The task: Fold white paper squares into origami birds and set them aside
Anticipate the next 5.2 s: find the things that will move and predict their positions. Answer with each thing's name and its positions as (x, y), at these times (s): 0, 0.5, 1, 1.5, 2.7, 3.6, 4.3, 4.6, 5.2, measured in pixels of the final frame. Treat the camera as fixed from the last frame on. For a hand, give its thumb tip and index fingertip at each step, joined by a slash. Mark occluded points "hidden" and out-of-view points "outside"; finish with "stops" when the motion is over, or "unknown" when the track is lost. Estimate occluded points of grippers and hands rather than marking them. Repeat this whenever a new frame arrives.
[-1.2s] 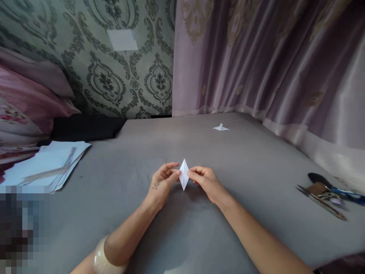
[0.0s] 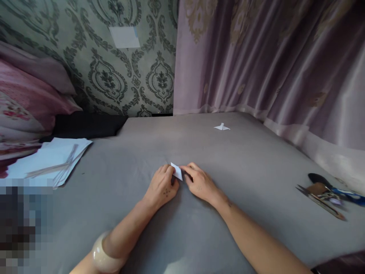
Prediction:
white folded paper bird: (177, 171) (178, 172) (177, 171) (177, 172) (178, 165) (183, 165) (180, 165) (179, 168) (177, 164)
left hand: (174, 179)/(177, 175) (175, 172)/(176, 175) (171, 170)/(172, 173) (173, 172)/(173, 171) (175, 164)/(178, 165) (180, 169)/(180, 166) (179, 169)/(177, 170) (179, 168)/(176, 169) (178, 166)/(176, 163)
right hand: (187, 175)/(178, 169) (184, 173)/(178, 170) (179, 167)/(179, 169) (180, 170)/(180, 170) (184, 167)/(185, 164) (183, 164)/(182, 166) (177, 171)/(176, 168) (180, 168)/(178, 169) (180, 167)/(183, 168)

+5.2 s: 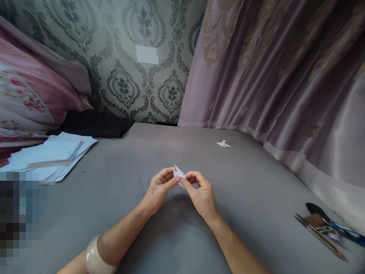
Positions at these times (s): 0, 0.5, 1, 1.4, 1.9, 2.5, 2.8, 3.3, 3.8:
white folded paper bird: (180, 175) (180, 177) (180, 178) (179, 181) (177, 182) (180, 185) (180, 185) (181, 188) (181, 184)
left hand: (180, 178)/(179, 174) (181, 178)/(183, 178) (181, 179)/(182, 180) (182, 179)/(181, 182) (182, 177)/(181, 179) (186, 183)/(184, 184) (186, 182)/(183, 185) (187, 184)/(185, 187) (180, 179)/(182, 182)

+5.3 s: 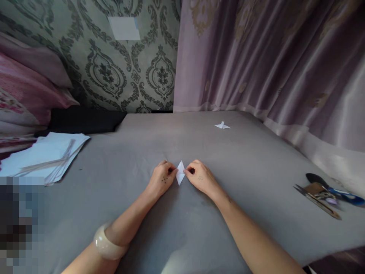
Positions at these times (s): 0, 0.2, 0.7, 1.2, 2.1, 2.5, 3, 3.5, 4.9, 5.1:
white folded paper bird: (181, 173) (181, 173) (181, 171) (181, 171) (175, 163) (180, 169) (181, 171) (181, 171) (180, 166) (179, 165)
left hand: (176, 170)/(176, 174) (176, 171)/(176, 173) (174, 180)/(181, 177) (183, 182)/(180, 180) (176, 162)/(173, 163) (177, 166)/(179, 171) (177, 169)/(177, 171) (172, 175)/(180, 170) (177, 169)/(179, 169) (177, 171)/(182, 171)
right hand: (185, 171)/(186, 174) (186, 170)/(186, 174) (188, 174)/(181, 175) (194, 176)/(187, 179) (182, 165)/(180, 164) (183, 166)/(180, 166) (184, 169)/(182, 168) (190, 173)/(180, 169) (186, 168)/(184, 169) (186, 170)/(180, 171)

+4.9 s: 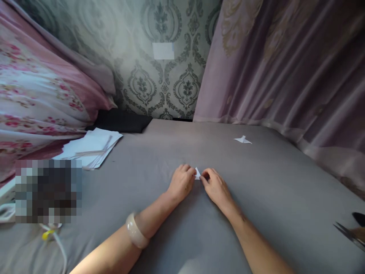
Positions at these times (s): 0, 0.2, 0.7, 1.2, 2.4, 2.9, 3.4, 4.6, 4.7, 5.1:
left hand: (194, 176)/(196, 176) (194, 179)/(198, 179) (194, 182)/(195, 184) (193, 177)/(195, 174) (194, 177)/(196, 173) (191, 180)/(196, 174) (194, 177)/(197, 174) (200, 176)/(201, 180) stops
right hand: (202, 177)/(201, 177) (202, 178)/(197, 179) (201, 182)/(197, 180) (202, 178)/(198, 177) (200, 177)/(196, 176) (208, 183)/(204, 172) (204, 179)/(202, 177) (204, 178)/(200, 176) (204, 178)/(200, 176) (200, 171)/(199, 178)

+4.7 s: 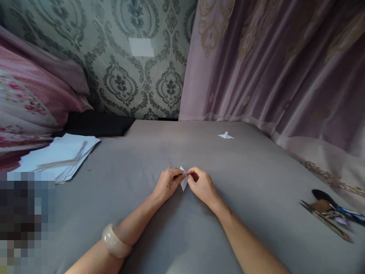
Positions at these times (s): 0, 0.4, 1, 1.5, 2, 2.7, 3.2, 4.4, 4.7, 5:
white folded paper bird: (184, 178) (183, 178) (183, 178) (183, 179) (182, 177) (179, 171) (177, 172) (181, 176) stops
left hand: (186, 175)/(188, 179) (185, 175)/(188, 178) (185, 175)/(188, 179) (186, 175)/(188, 178) (181, 172)/(184, 175) (180, 172)/(177, 178) (169, 170)/(173, 171) (180, 175)/(183, 175) stops
right hand: (190, 177)/(186, 175) (186, 170)/(185, 178) (186, 172)/(185, 176) (188, 175)/(188, 177) (189, 175)/(189, 178) (188, 178)/(184, 179) (179, 175)/(181, 176) (185, 176)/(183, 176) (181, 171)/(181, 176) (183, 171)/(181, 175)

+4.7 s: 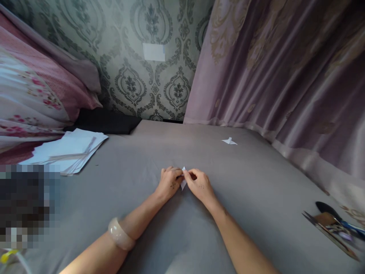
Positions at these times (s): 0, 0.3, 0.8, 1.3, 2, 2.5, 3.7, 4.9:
white folded paper bird: (184, 178) (184, 178) (185, 178) (185, 178) (181, 173) (180, 170) (218, 141) (218, 139)
left hand: (183, 177)/(187, 178) (185, 176)/(188, 177) (185, 176)/(188, 176) (185, 176)/(187, 176) (181, 171)/(182, 172) (168, 167)/(169, 161) (169, 164)/(168, 163) (172, 165)/(169, 164)
right hand: (185, 172)/(184, 178) (187, 173)/(185, 177) (188, 173)/(187, 178) (188, 173)/(188, 178) (194, 173)/(192, 177) (191, 176)/(188, 176) (216, 146)/(220, 145) (216, 142)/(220, 141)

